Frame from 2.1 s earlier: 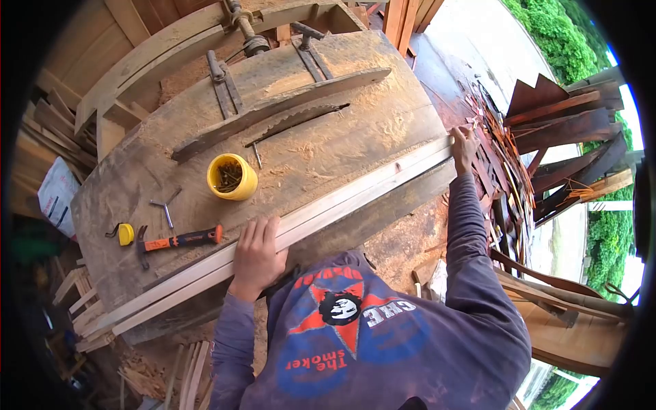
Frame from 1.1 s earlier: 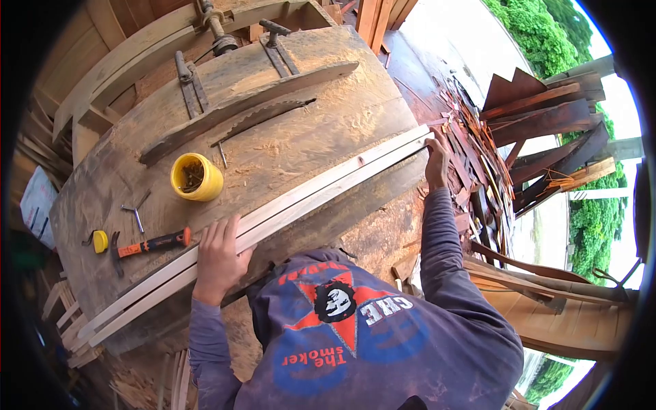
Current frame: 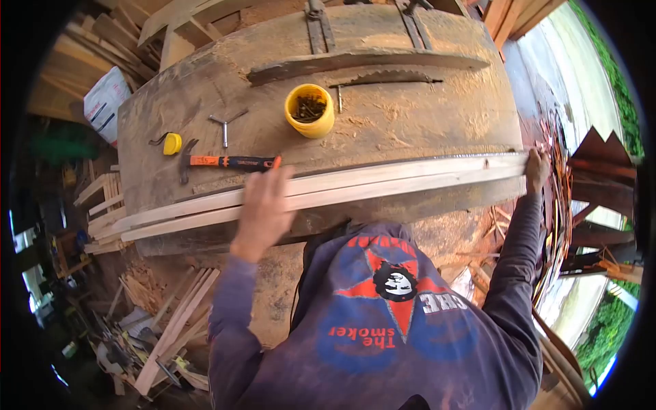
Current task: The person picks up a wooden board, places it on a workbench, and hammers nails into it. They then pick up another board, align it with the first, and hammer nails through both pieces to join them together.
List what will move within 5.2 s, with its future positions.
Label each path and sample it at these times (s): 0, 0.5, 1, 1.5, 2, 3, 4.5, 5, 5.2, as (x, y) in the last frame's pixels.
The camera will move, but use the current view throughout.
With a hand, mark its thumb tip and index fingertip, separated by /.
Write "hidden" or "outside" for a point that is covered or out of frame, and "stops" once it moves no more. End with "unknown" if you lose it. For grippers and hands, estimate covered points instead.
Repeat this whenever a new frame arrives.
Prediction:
long pale wooden board with a knot: (323, 182) (347, 179) hidden hidden hidden hidden hidden hidden hidden
long pale wooden board with grey grain: (325, 198) (350, 194) (362, 191) (377, 184) (338, 188) (336, 182) (386, 192) (368, 183) (363, 180)
left hand: (295, 202)/(290, 167) (259, 199)/(248, 178) (266, 221)/(256, 192) (272, 215)/(252, 185) (265, 211)/(258, 182) (309, 110)/(312, 109) (417, 183)/(416, 175) (395, 193)/(394, 161) (393, 188)/(390, 165)
right hand: (533, 147)/(534, 149) (547, 164)/(547, 161) (544, 172)/(541, 168) (552, 162)/(548, 155) (543, 155)/(537, 159) (541, 153)/(537, 161) (446, 183)/(469, 152) (445, 173)/(450, 172) (440, 172)/(446, 171)

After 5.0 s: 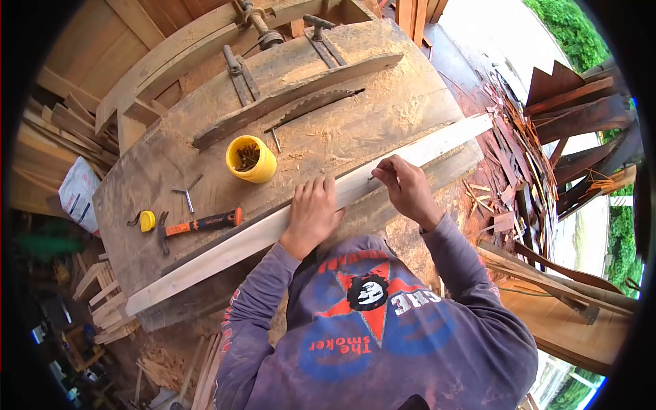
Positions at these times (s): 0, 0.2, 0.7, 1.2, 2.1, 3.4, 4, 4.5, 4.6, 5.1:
long pale wooden board with grey grain: (316, 205) (310, 204) (295, 203) (303, 189) (316, 191) (259, 227) (289, 199) stops
claw hammer with orange and black handle: (195, 225) (195, 225) (195, 225) (195, 225) (195, 225) (311, 203) (433, 218) (418, 228) (384, 220) (376, 217)
metal nail: (372, 177) (368, 178) hidden hidden hidden hidden (341, 167) stops
left hand: (343, 206)/(331, 178) (339, 202)/(329, 182) (318, 202)/(307, 180) (317, 201)/(306, 179) (319, 202)/(305, 182) (313, 196)/(307, 179) (321, 201)/(304, 181) stops
right hand: (377, 170)/(382, 167) (371, 171)/(377, 168) (341, 173)/(346, 169) (335, 171)/(341, 168) (315, 174)/(319, 139) (292, 214)/(304, 182) (421, 235)/(433, 197) (402, 233)/(409, 204) (388, 226)/(389, 196) (381, 232)/(378, 201)

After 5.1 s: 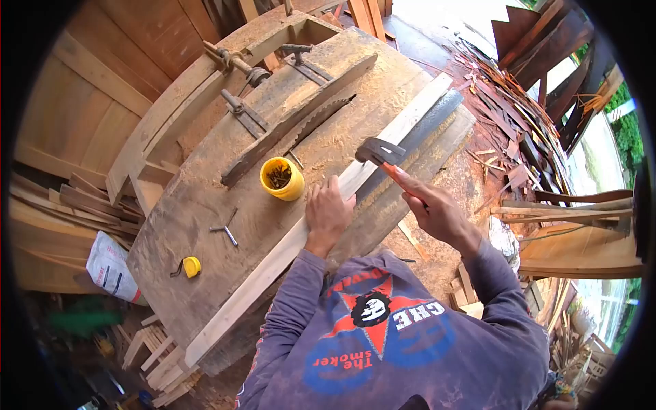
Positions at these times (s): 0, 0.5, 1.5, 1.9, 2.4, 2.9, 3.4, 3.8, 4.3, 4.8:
long pale wooden board with grey grain: (326, 203) (326, 199) (325, 197) (325, 198) (326, 193) (323, 198) (321, 199) (323, 201) (331, 193) (345, 198)
claw hammer with orange and black handle: (406, 182) (416, 180) (403, 185) (437, 175) (414, 182) (397, 186) (394, 185) (423, 229) (414, 232) (437, 218)
left hand: (353, 194)/(337, 183) (351, 194)/(335, 183) (351, 194)/(335, 184) (351, 194)/(334, 183) (348, 192)/(333, 183) (348, 191)/(332, 180) (348, 192)/(330, 182) (340, 206)/(326, 179) (319, 228)/(306, 199) (322, 229)/(316, 196)
right hand: (414, 194)/(403, 168) (416, 192)/(408, 166) (412, 195)/(403, 168) (424, 189)/(428, 158) (411, 196)/(408, 170) (402, 195)/(392, 169) (397, 195)/(391, 171) (417, 237)/(426, 218) (412, 239)/(417, 219) (436, 220)/(439, 203)

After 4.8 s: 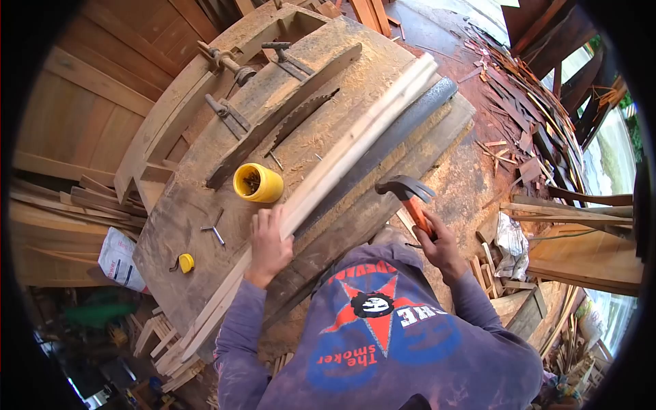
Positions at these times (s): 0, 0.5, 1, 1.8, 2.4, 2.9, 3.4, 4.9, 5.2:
long pale wooden board with a knot: (304, 195) (307, 206) (307, 204) (315, 212) (315, 213) (301, 195) (303, 180) (307, 215) (318, 207)
long pale wooden board with grey grain: (312, 204) (314, 216) (315, 213) (322, 225) (324, 225) (310, 208) (312, 187) hidden hidden
claw hammer with orange and black handle: (421, 222) (419, 172) (415, 164) (424, 184) (427, 203) (396, 213) (406, 194) (388, 185) (388, 185)
metal nail: (319, 157) (326, 164) (325, 165) (342, 178) (343, 180) (343, 188) (326, 174) (344, 182) (344, 186)
left hand: (290, 235)/(280, 203) (300, 238)/(287, 207) (298, 238)/(287, 207) (298, 236)/(300, 220) (297, 238)/(289, 211) (289, 235)/(282, 207) (282, 214)/(286, 203) (293, 244)/(273, 226) (294, 247)/(278, 227)
right hand: (414, 228)/(419, 210) (406, 180)/(407, 151) (405, 172)/(404, 160) (410, 186)/(412, 186) (408, 204)/(420, 212) (395, 221)/(403, 212) (395, 204)/(396, 197) (383, 157)/(366, 139) (387, 153)/(372, 141)

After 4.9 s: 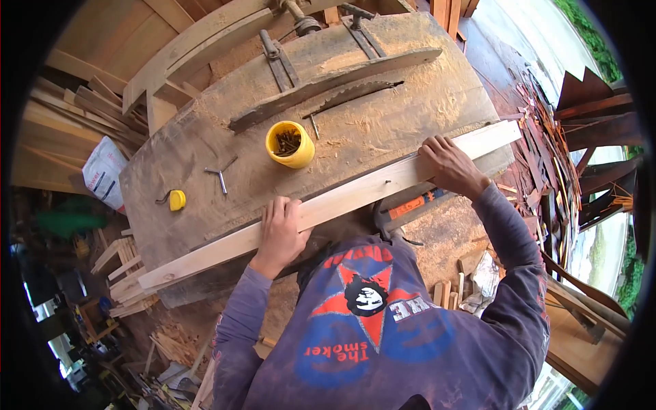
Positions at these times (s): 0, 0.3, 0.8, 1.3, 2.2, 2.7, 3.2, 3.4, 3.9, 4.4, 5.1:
long pale wooden board with a knot: (338, 201) (353, 198) (355, 202) (349, 216) (354, 207) (352, 206) (355, 206) (355, 203) (359, 205) (359, 209) (358, 211)
long pale wooden board with grey grain: hidden hidden hidden (341, 204) (348, 194) (346, 193) (349, 193) (350, 192) (355, 192) (353, 195) (353, 197)
metal nail: (387, 182) (387, 186) (397, 184) (398, 187) (400, 193) (395, 193) (396, 193) (394, 190) (396, 193) (398, 198) (397, 200)
left hand: (312, 225)/(298, 199) (314, 229)/(305, 204) (308, 229)/(298, 205) (301, 258)/(289, 229) (311, 218)/(305, 216) (306, 218)/(301, 217) (308, 217)/(302, 216) (306, 213)/(300, 212) (307, 214)/(301, 215) stops
right hand: (430, 172)/(424, 149) (437, 171)/(429, 153) (449, 170)/(437, 145) (451, 180)/(451, 153) (429, 175)/(452, 164) (425, 173)/(449, 163) (426, 175)/(450, 166) (425, 173)/(449, 163) (426, 176)/(452, 167) (429, 182)/(451, 170) (429, 181)/(454, 172)

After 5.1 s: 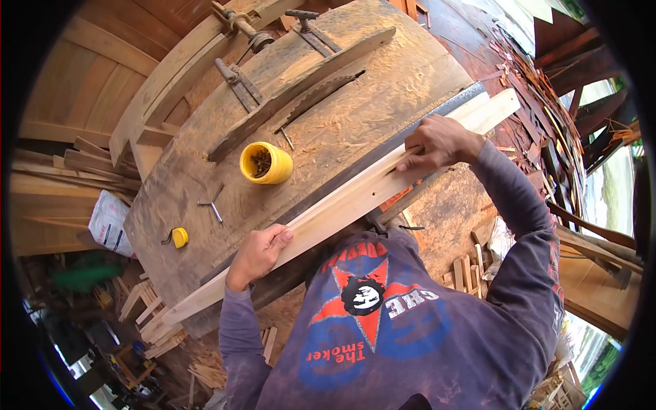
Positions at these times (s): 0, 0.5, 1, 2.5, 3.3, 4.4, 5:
long pale wooden board with a knot: (336, 214) (337, 213) (336, 212) (325, 212) (335, 197) (351, 181) (345, 186)
metal nail: (373, 195) (373, 194) (374, 192) (369, 187) (360, 181) hidden hidden
left hand: (291, 231)/(287, 233) (291, 231)/(286, 232) (291, 230)/(287, 233) (298, 241)/(281, 217) (296, 240)/(280, 219) (296, 235)/(283, 215) (327, 214)/(313, 187)
right hand: (402, 168)/(428, 151) (401, 169)/(431, 151) (401, 167)/(429, 150) (400, 163)/(385, 148) (398, 174)/(389, 144) (403, 163)/(393, 138) (398, 207)/(394, 189)

